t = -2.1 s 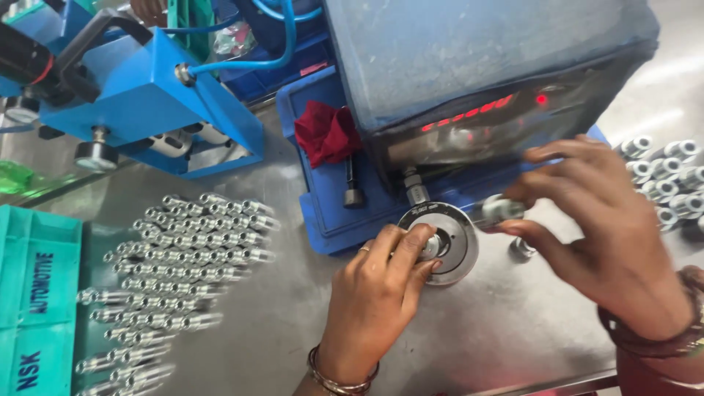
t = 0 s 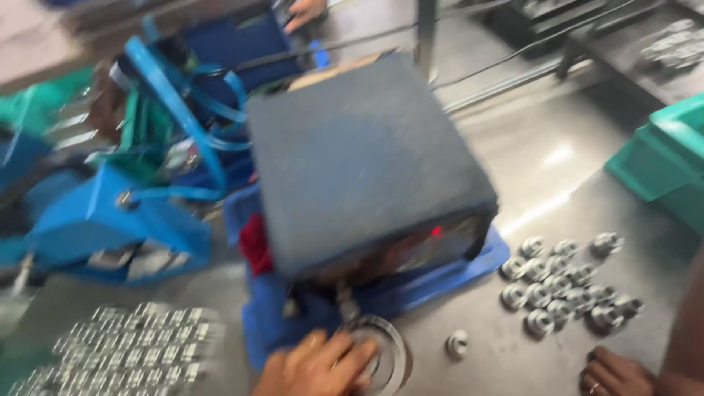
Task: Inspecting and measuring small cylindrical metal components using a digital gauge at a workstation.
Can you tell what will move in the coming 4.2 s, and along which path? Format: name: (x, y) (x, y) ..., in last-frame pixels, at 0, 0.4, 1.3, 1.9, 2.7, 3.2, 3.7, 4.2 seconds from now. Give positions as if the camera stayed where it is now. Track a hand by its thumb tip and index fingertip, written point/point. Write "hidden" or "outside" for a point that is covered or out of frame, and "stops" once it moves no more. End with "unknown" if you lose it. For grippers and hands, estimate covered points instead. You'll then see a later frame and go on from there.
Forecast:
small steel cylinder: (363, 363) (365, 383) (372, 389) (361, 391) outside (482, 340) (457, 381) (457, 381)
small steel cylinder: hidden hidden outside outside outside (357, 394) (354, 387) (368, 381)
left hand: (360, 384)/(370, 347) outside/(372, 369) outside outside/(255, 391) outside/(324, 383) outside/(372, 375) outside/(303, 371) outside/(255, 392)
right hand: (617, 289)/(623, 276) (605, 373)/(594, 363) outside outside/(354, 379) outside/(399, 367) (488, 334)/(494, 316) (423, 384)/(417, 353) outside/(361, 369)

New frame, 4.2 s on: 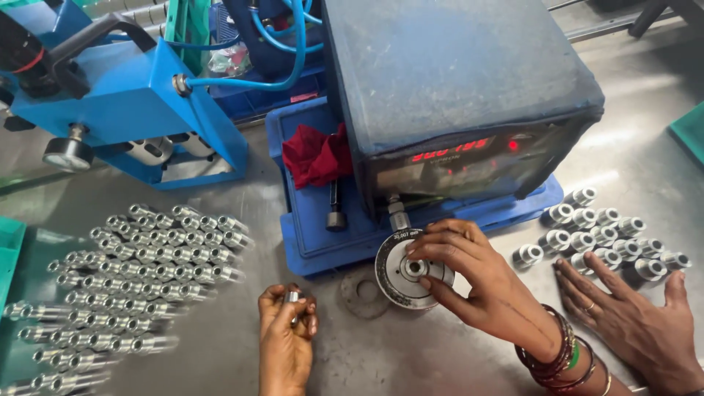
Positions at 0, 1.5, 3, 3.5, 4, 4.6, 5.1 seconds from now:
small steel cylinder: (416, 266) (511, 230) (474, 254) (485, 238) (494, 226) (482, 238) (460, 258)
small steel cylinder: (293, 301) (411, 265) (393, 270) (393, 270) (393, 270) (395, 270) (517, 245)
bunch of steel cylinders: hidden hidden (48, 367) (171, 389) (185, 393) stops
small steel cylinder: hidden hidden hidden (4, 374) (52, 344) (152, 357) (388, 275)
left hand: (297, 300)/(282, 285) (414, 287)/(425, 254) (72, 346)/(21, 356) (191, 380)/(150, 369) (69, 335)/(48, 331) (147, 348)/(155, 329) (420, 282)/(407, 255)
right hand: (421, 285)/(411, 255) (507, 241)/(534, 239) (486, 268)/(496, 260) unknown

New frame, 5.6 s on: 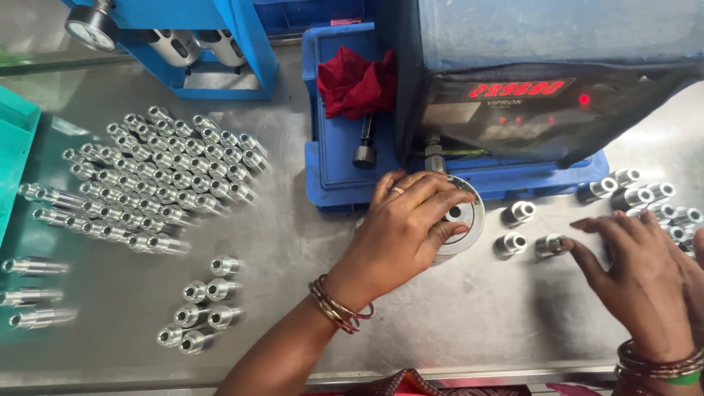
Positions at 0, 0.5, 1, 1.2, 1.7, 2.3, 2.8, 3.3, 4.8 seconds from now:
bunch of steel cylinders: (204, 307) (204, 307) (224, 298) (264, 286) (296, 264) stops
small steel cylinder: (455, 212) (447, 209) (447, 209) (449, 207) (457, 204) (493, 184) (537, 232) hidden hidden
small steel cylinder: hidden hidden (219, 337) (265, 329) (283, 338) (220, 331) (456, 200) (475, 207) (468, 205)
small steel cylinder: hidden hidden hidden hidden (280, 313) (280, 313) (280, 313) hidden (353, 284)
left hand: (464, 231)/(471, 201) (425, 258)/(423, 190) (186, 283)/(212, 264) (250, 265)/(254, 245) (304, 326)/(271, 304) (241, 328)/(218, 315) (469, 224)/(481, 192) (473, 275)/(474, 202) (358, 318)/(342, 292)
right hand: (567, 249)/(582, 228) (528, 225)/(536, 205) (482, 224)/(487, 194) (457, 226)/(458, 190) (449, 219)/(463, 195) (486, 209)/(506, 179) (531, 241)/(542, 224) (544, 230)/(552, 208) (459, 220)/(464, 191)

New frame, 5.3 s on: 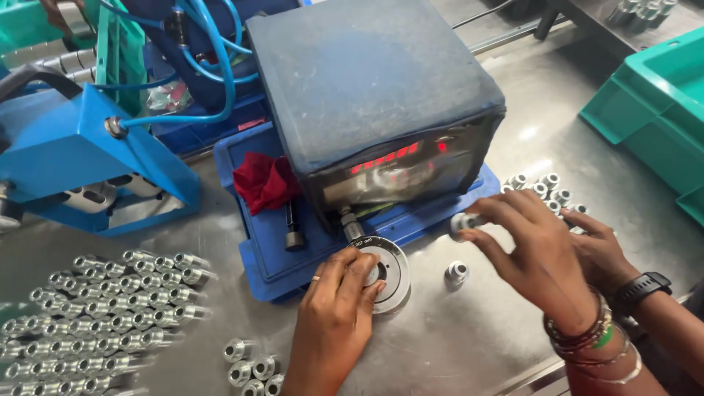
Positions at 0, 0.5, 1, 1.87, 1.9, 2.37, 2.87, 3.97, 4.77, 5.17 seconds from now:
small steel cylinder: (466, 223) (488, 238) (479, 235) (472, 242) (470, 242) hidden hidden hidden hidden hidden
small steel cylinder: (374, 272) (383, 265) (377, 267) (381, 265) (381, 268) (381, 268) (382, 276) (420, 251) (481, 244) (481, 244)
small steel cylinder: hidden hidden hidden (270, 368) (270, 368) (262, 391) outside (372, 277) stops
left hand: (380, 284)/(372, 257) (380, 285)/(377, 261) (372, 283)/(369, 260) (397, 293)/(388, 254) (398, 297)/(386, 253) outside/(255, 383) outside (379, 297)/(368, 270) (306, 312)/(288, 284) (265, 381)/(254, 366)
right hand: (463, 238)/(472, 215) (486, 239)/(495, 225) (465, 239)/(470, 227) (464, 253)/(467, 239) (463, 253)/(467, 239) (425, 271)/(422, 248) (384, 290)/(372, 266) (421, 270)/(432, 238) (485, 238)/(492, 219) (393, 282)/(387, 252)

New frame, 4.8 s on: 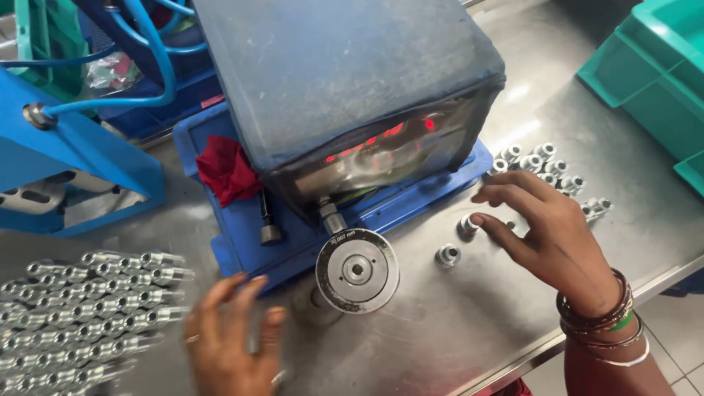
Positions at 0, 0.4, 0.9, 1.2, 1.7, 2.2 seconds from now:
small steel cylinder: (356, 270) (356, 270) (362, 268) (369, 265) (465, 240) (488, 241)
small steel cylinder: (226, 378) (226, 379) outside outside (369, 267) (363, 271)
left hand: (284, 315)/(262, 286) (253, 379)/(241, 365) outside/(247, 390) outside/(208, 387) (370, 290)/(358, 256) (319, 328)/(295, 301)
right hand: (474, 222)/(482, 200) (375, 279)/(366, 247) (370, 286)/(353, 258) (375, 282)/(360, 251) (472, 249)/(473, 225) (492, 249)/(497, 232)

